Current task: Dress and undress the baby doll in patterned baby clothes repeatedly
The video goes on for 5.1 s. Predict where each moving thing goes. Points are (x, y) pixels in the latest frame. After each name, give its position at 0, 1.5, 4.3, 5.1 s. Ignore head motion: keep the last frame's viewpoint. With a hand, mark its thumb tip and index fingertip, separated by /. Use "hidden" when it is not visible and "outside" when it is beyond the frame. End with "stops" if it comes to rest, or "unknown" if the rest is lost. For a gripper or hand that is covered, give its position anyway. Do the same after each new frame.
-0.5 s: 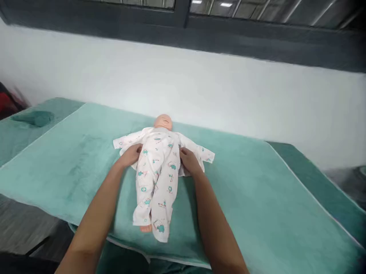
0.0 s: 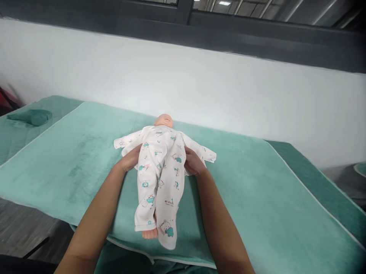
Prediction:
baby doll: (161, 155) (162, 154) (162, 159) (168, 160)
white patterned baby pants: (160, 181) (160, 181) (161, 184) (172, 191)
left hand: (151, 154)/(154, 146) (155, 161)/(157, 154) (139, 172)/(140, 163) (158, 180)/(155, 167)
right hand: (177, 155)/(175, 148) (172, 159)/(172, 154) (174, 174)/(171, 164) (174, 176)/(170, 177)

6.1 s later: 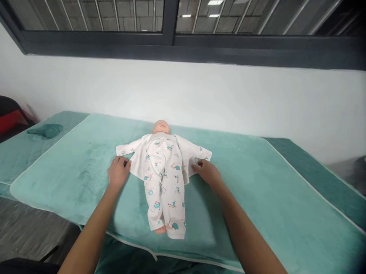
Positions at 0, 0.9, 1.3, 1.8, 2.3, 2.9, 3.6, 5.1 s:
white patterned baby shirt: (162, 146) (160, 152) stops
left hand: (130, 161)/(129, 162) (150, 154)/(153, 156) (150, 147)/(152, 149) (158, 129)/(158, 129) (165, 129)/(165, 132) (164, 132)/(162, 130) (161, 136)/(161, 135) (164, 141)/(161, 140)
right hand: (194, 165)/(198, 167) (174, 167)/(171, 169) (159, 134)/(166, 136) (167, 133)/(167, 136) (167, 131)/(164, 132) (161, 139)/(162, 135) (165, 139)/(167, 142) (163, 146)/(165, 143)

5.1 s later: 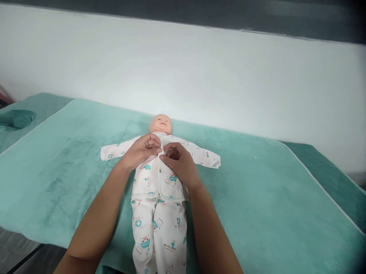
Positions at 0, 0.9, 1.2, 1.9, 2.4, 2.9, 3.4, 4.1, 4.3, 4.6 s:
left hand: (163, 150)/(159, 146) (162, 152)/(160, 146) (161, 151)/(158, 144) (157, 153)/(158, 149) (158, 154)/(157, 148) (159, 154)/(158, 150) (159, 154)/(159, 145) (157, 159)/(156, 163) (156, 172)/(155, 175) (156, 178)/(154, 179)
right hand: (161, 156)/(164, 150) (161, 155)/(164, 151) (162, 155)/(163, 149) (163, 156)/(164, 152) (163, 156)/(164, 152) (163, 155)/(164, 151) (165, 151)/(164, 151) (157, 169)/(170, 174) (160, 180)/(164, 184) (164, 178)/(169, 184)

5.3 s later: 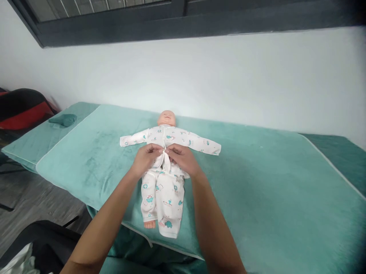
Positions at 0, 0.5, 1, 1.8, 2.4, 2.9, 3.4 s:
left hand: (164, 150)/(163, 151) (163, 150)/(163, 151) (163, 154)/(162, 149) (161, 155)/(160, 151) (155, 155)/(158, 151) (124, 142)/(122, 137) (135, 182)/(140, 178)
right hand: (165, 150)/(166, 156) (165, 150)/(167, 157) (164, 157)/(163, 154) (161, 159)/(164, 155) (189, 139)/(188, 135) (205, 147)/(208, 140) (180, 204)/(180, 199)

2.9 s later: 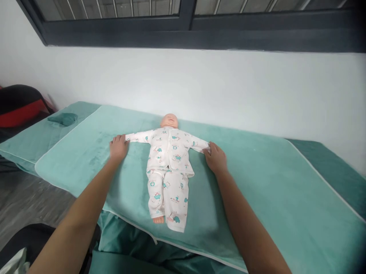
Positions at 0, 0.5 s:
left hand: (128, 141)/(126, 137) (143, 180)/(147, 176)
right hand: (206, 148)/(208, 142) (187, 200)/(186, 196)

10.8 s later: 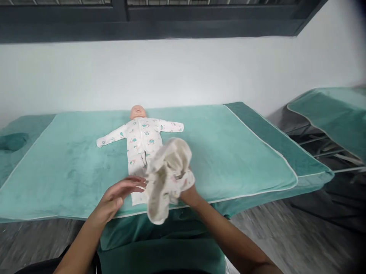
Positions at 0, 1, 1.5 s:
bundle of cream baby clothes: (169, 177) (210, 150) (210, 150)
left hand: (123, 197)/(136, 185) (130, 131)/(132, 129) (137, 122)/(142, 119)
right hand: (168, 181)/(174, 162) (150, 125)/(153, 127) (142, 120)/(145, 125)

